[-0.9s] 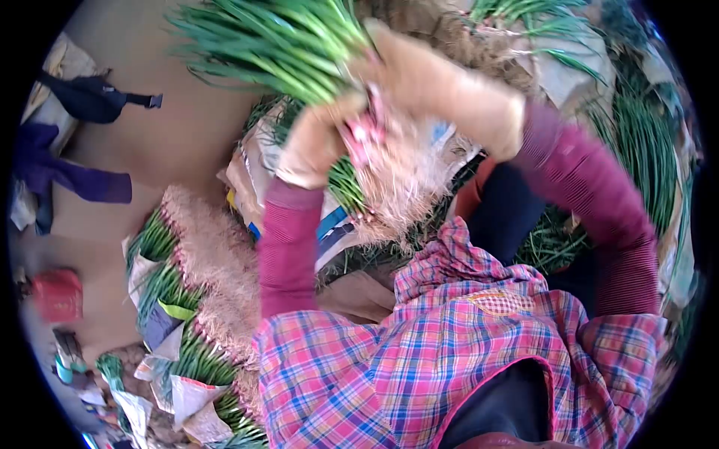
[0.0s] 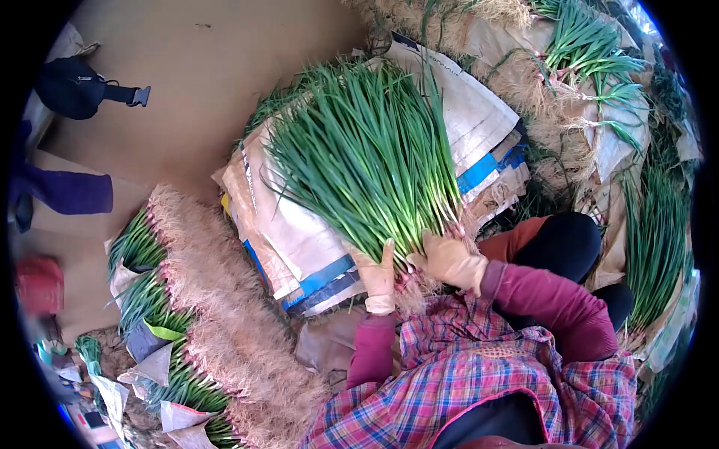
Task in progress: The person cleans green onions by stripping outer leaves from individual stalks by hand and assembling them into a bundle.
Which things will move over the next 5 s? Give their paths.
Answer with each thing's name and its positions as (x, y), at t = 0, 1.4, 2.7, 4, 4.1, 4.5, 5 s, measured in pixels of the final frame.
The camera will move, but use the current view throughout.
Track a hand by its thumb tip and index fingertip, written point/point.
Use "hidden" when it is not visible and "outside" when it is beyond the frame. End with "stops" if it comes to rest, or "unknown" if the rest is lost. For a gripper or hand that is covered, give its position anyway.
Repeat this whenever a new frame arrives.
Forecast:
large bundle of green onions: (380, 189) (372, 170) (442, 197) stops
single green onion stalk: hidden hidden hidden (600, 253) (596, 254) (584, 253) (598, 256)
left hand: (393, 239)/(343, 238) (413, 231)/(351, 229) (377, 218)/(355, 204) (591, 277)/(592, 284) (590, 284)/(590, 285) (579, 287)/(579, 285) (593, 277)/(593, 278)
right hand: (414, 251)/(427, 238) (375, 74)/(372, 75) (566, 273)/(568, 268) (615, 304)/(616, 306) (606, 301)/(606, 306) (586, 293)/(588, 295) (597, 289)/(600, 290)

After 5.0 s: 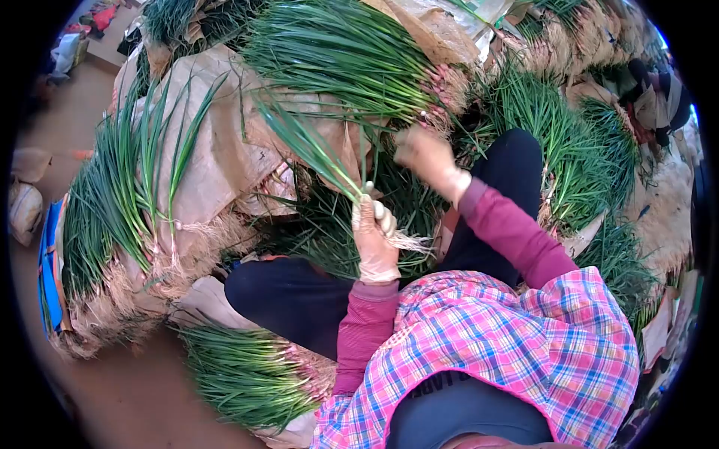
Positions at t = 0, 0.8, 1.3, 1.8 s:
single green onion stalk: (334, 180) (324, 190) (324, 191) (337, 190)
single green onion stalk: (336, 166) (327, 177) (329, 182) (342, 180)
single green onion stalk: hidden (353, 137) (548, 35) hidden
right hand: (398, 149)/(403, 139) (389, 159)/(382, 147) (580, 78)/(565, 63) (490, 154)/(491, 144)

